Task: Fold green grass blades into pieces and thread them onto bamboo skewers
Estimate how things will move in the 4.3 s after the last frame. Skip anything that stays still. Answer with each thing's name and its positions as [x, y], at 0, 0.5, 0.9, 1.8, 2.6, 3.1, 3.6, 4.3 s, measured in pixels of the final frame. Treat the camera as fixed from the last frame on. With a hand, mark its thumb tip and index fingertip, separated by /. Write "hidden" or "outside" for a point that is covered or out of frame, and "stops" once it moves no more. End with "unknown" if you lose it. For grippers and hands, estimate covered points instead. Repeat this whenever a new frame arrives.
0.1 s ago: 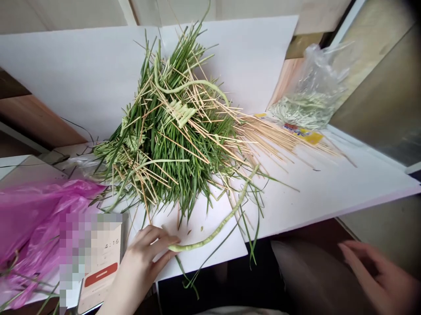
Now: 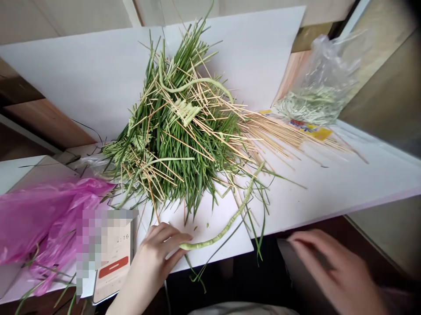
long pale green bean: [232, 221] [233, 225] [238, 217] [245, 218] [252, 199] [239, 202] [234, 207] [240, 212]
left hand: [184, 245]/[191, 239] [194, 251]/[201, 241] [202, 249]/[206, 244] [213, 243]/[211, 273] [180, 230]/[183, 252] [208, 226]/[207, 220] [206, 224]/[203, 227] [220, 230]/[212, 250]

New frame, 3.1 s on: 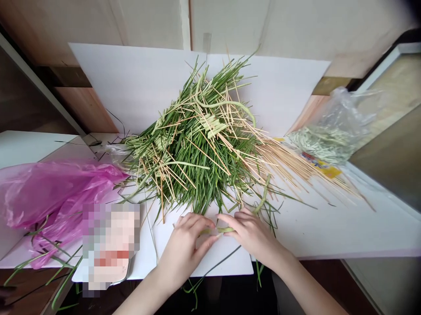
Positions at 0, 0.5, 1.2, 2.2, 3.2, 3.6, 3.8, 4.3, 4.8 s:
long pale green bean: [249, 219] [244, 222] [252, 228] [259, 219] [252, 226] [254, 232] [255, 232] [268, 218] [248, 223]
left hand: [216, 235]/[216, 229] [216, 233]/[212, 235] [232, 241]/[219, 260] [216, 224]/[214, 218] [227, 229]/[221, 236] [236, 235]/[221, 256] [237, 238]/[226, 260] [205, 222]/[202, 228] [227, 226]/[223, 219]
right hand: [228, 230]/[218, 220] [229, 232]/[233, 235] [227, 237]/[236, 247] [232, 229]/[222, 207] [233, 229]/[236, 238] [236, 236]/[241, 246] [241, 239]/[236, 242] [248, 215]/[243, 214] unknown

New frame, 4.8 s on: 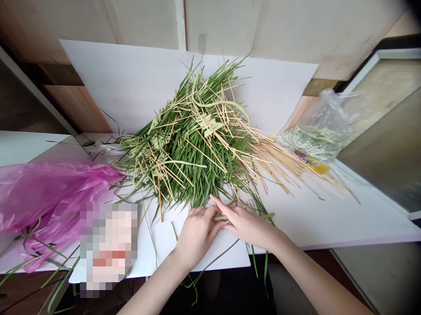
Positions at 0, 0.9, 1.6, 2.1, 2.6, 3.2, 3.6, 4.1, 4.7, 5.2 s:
long pale green bean: [245, 218] [243, 223] [271, 232] [272, 233] [315, 219] [237, 223] [231, 224] [229, 235] [245, 278] [271, 219]
left hand: [225, 221]/[221, 216] [224, 221]/[216, 239] [243, 242]/[235, 264] [251, 258]/[240, 280] [207, 248]/[204, 276] [223, 226]/[219, 218] [212, 224]/[211, 223] [222, 237]/[216, 239] [237, 275]/[227, 305] [229, 249]/[221, 267]

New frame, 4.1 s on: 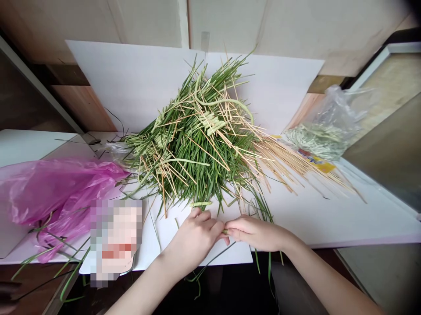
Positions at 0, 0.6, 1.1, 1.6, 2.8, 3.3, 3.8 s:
long pale green bean: [232, 231] [247, 273] [274, 217] [236, 227] [243, 271] [228, 234] [218, 213]
left hand: [225, 233]/[218, 235] [239, 269]/[230, 298] [232, 244]/[224, 262] [233, 234]/[229, 222] [244, 257]/[233, 286] unknown
right hand: [227, 231]/[232, 245] [250, 268]/[249, 285] [269, 219]/[260, 212] [231, 228]/[221, 212] [243, 264]/[252, 288] [255, 296]/outside [230, 219]/[231, 218]

